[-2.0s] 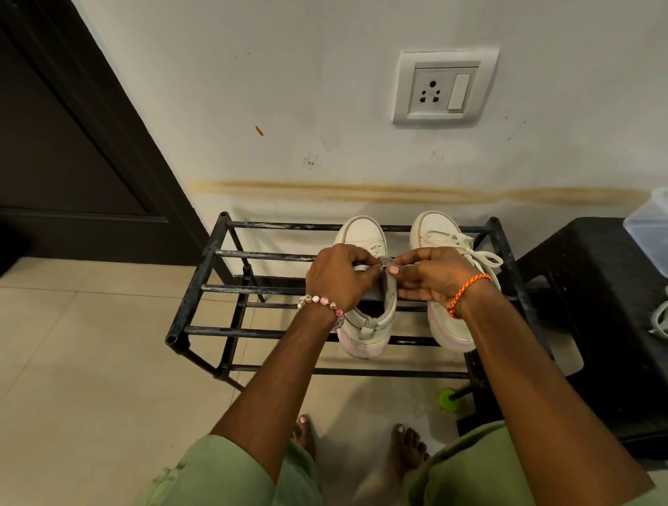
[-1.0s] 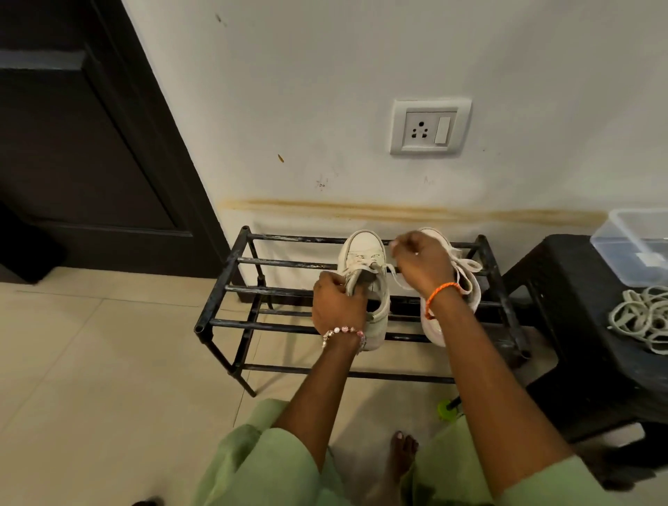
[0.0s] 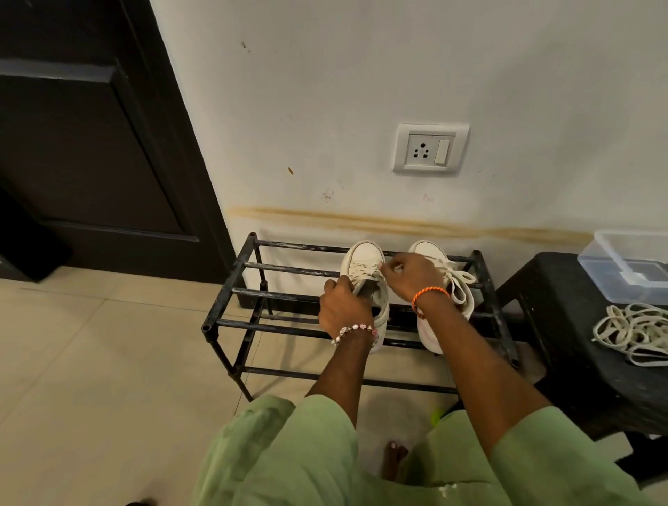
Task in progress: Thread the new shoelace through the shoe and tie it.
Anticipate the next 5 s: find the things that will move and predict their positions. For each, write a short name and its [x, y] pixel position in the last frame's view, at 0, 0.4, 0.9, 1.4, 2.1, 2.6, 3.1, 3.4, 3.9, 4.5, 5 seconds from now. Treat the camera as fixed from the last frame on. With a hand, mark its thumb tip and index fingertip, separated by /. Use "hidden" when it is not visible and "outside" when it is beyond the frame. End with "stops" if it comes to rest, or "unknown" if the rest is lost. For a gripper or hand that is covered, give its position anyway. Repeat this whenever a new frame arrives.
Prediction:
white shoelace: [374, 269] [384, 259] [388, 264] [382, 278] [370, 273] [370, 272] [362, 265] [371, 191] [427, 76] [423, 60] [438, 53]
left hand: [360, 289]/[351, 285] [359, 290]/[352, 283] [359, 288]/[350, 285] [357, 290]/[351, 286] [360, 270]/[353, 277] [350, 279]/[344, 280] [358, 219]/[364, 224] [383, 94]/[401, 100] outside outside outside
right hand: [380, 262]/[386, 274] [392, 224]/[387, 240] [389, 229]/[392, 233] [386, 266]/[391, 283] [380, 273]/[387, 280] [390, 276]/[390, 279] [400, 227]/[398, 236] [414, 105]/[412, 120] outside outside outside

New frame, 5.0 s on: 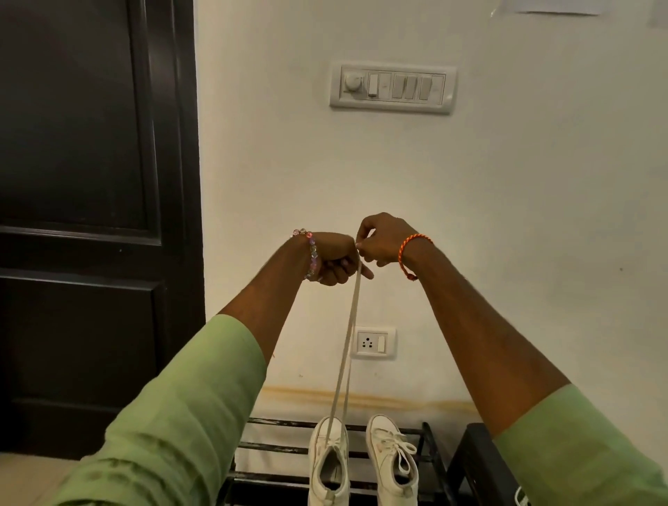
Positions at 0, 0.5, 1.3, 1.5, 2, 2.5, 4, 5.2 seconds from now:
white shoelace: [350, 329] [349, 326] [348, 322] [347, 321] [338, 343] [341, 369] [333, 448] [328, 447]
left hand: [348, 265]/[366, 278] [361, 253]/[354, 244] [353, 253]/[356, 260] [335, 261]/[348, 266] [301, 286]/[312, 289] [300, 346]/[279, 367] [280, 464]/[259, 436] [316, 440]/[318, 450]
right hand: [364, 243]/[358, 242] [365, 258]/[362, 259] [362, 248]/[361, 252] [378, 256]/[373, 257] [388, 281]/[381, 279] [385, 341]/[403, 354] [371, 452]/[374, 454] [340, 443]/[340, 450]

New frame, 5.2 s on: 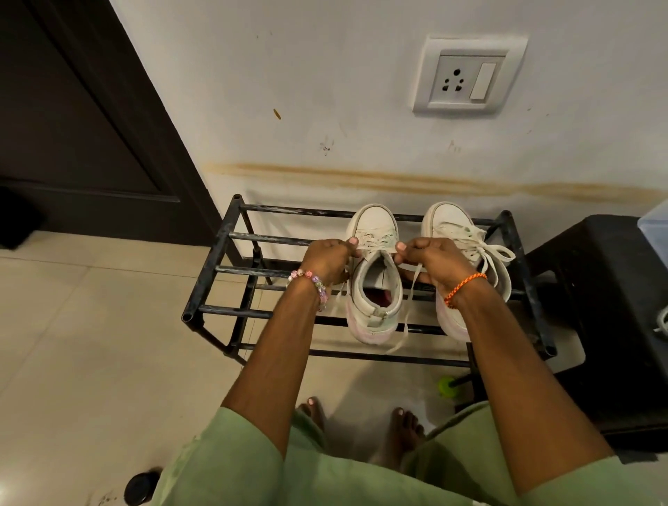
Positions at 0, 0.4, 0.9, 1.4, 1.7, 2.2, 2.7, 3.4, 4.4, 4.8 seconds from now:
white shoelace: [377, 250] [380, 243] [389, 243] [388, 236] [386, 234] [388, 238] [387, 242] [376, 243] [384, 252] [382, 252]
left hand: [358, 239]/[361, 254] [357, 209]/[370, 216] [384, 247]/[378, 232] [384, 235]/[383, 225] [380, 234]/[379, 226] [380, 233]/[388, 222] [383, 228]/[389, 227] [372, 241]/[378, 243] [361, 235]/[377, 230] [379, 227]/[376, 218]
right hand: [394, 245]/[396, 256] [411, 213]/[405, 222] [383, 234]/[383, 223] [387, 241]/[382, 228] [388, 239]/[385, 227] [388, 227]/[388, 232] [384, 230]/[382, 237] [371, 233]/[388, 254] [384, 268]/[407, 281] [382, 274]/[399, 291]

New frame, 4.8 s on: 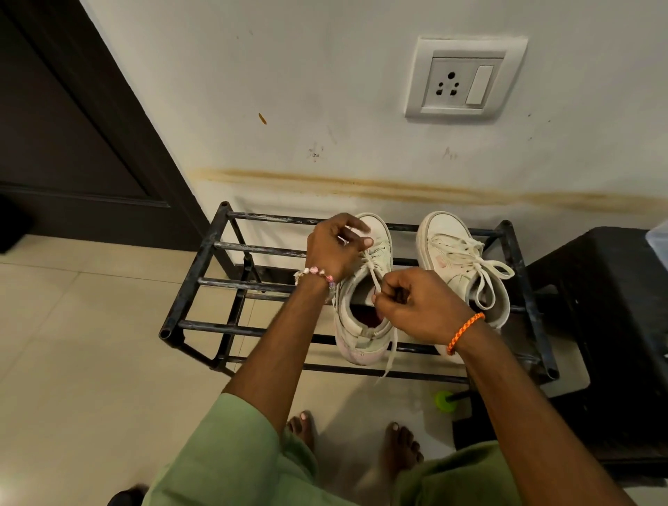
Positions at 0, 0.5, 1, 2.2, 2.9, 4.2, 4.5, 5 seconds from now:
white shoelace: [372, 268] [372, 268] [376, 269] [372, 263] [372, 255] [369, 255] [368, 262] [369, 263]
left hand: [370, 240]/[366, 230] [359, 265]/[358, 263] [365, 260]/[365, 260] [364, 258]/[353, 237] [368, 251]/[369, 234] [353, 241]/[348, 247] [338, 247]/[336, 256] [333, 252]/[333, 260]
right hand: [371, 293]/[389, 312] [395, 283]/[388, 278] [398, 266]/[397, 273] [375, 249]/[387, 229] [375, 238]/[371, 237] [394, 243]/[400, 255] [409, 259]/[415, 264] [416, 267]/[419, 274]

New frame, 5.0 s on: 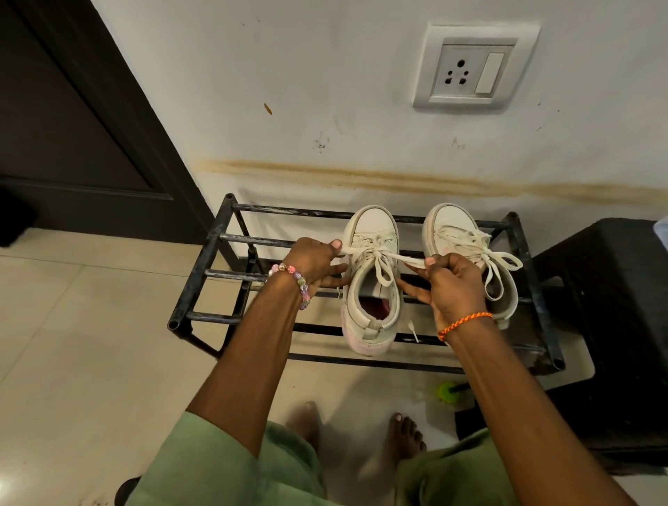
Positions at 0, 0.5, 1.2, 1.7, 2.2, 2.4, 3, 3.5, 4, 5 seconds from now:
white sneaker (left-foot): [371, 281] [371, 281] [371, 281] [371, 281] [371, 281] [371, 281] [371, 281] [374, 269] [374, 268] [359, 404]
white sneaker (right-foot): [470, 269] [470, 269] [470, 269] [470, 269] [470, 269] [470, 269] [470, 269] [467, 281] [443, 282] [432, 470]
white shoelace: [378, 255] [380, 257] [381, 249] [379, 250] [377, 248] [379, 244] [378, 254] [383, 250] [380, 242] [367, 392]
left hand: [341, 244]/[342, 252] [340, 232]/[324, 237] [353, 252]/[355, 254] [338, 234]/[346, 221] [337, 227]/[343, 225] [372, 189]/[374, 185] [357, 227]/[356, 231] [401, 319]/[393, 309] [405, 307]/[389, 296] [380, 457]/[373, 415]
right hand: [425, 259]/[429, 266] [432, 254]/[424, 252] [423, 200]/[403, 189] [390, 227]/[387, 203] [430, 237]/[412, 225] [430, 231]/[416, 218] [498, 241]/[488, 234] [457, 327]/[459, 304] [427, 309]/[432, 286] [401, 461]/[414, 432]

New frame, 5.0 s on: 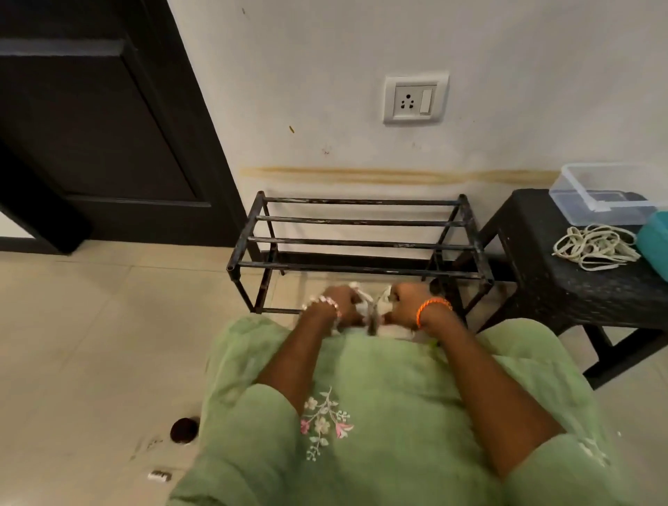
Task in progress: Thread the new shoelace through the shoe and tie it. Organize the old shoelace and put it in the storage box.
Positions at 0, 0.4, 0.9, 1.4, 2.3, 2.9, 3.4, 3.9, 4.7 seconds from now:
white sneaker (left-foot): [355, 310] [350, 292] [349, 279] [349, 275] [335, 264] [335, 264] [335, 264] [335, 264] hidden
white sneaker (right-foot): [395, 310] [386, 293] [383, 280] [382, 279] [384, 269] stops
white shoelace: [359, 293] [355, 283] [350, 271] [349, 269] hidden hidden hidden hidden hidden
small round black container: [185, 430] [185, 430] [185, 430] [185, 430] [185, 430] [185, 430] [179, 432] [136, 378] [321, 164]
small white tube: [159, 476] [159, 476] [159, 476] [159, 476] [159, 476] [159, 476] [155, 477] [131, 423] [295, 191]
left hand: [367, 320]/[363, 306] [362, 331]/[361, 319] [356, 315]/[357, 305] [353, 311]/[351, 292] [174, 339]/[171, 340] [149, 469]/[149, 481] [155, 477]/[154, 488] [125, 436]/[122, 439] [288, 186]/[298, 191]
right hand: [380, 322]/[388, 307] [381, 325]/[386, 315] [376, 312]/[379, 305] [372, 302]/[381, 298] [177, 277]/[185, 287] [179, 421]/[162, 416] [185, 435]/[166, 431] [135, 390]/[123, 370] [306, 165]/[325, 149]

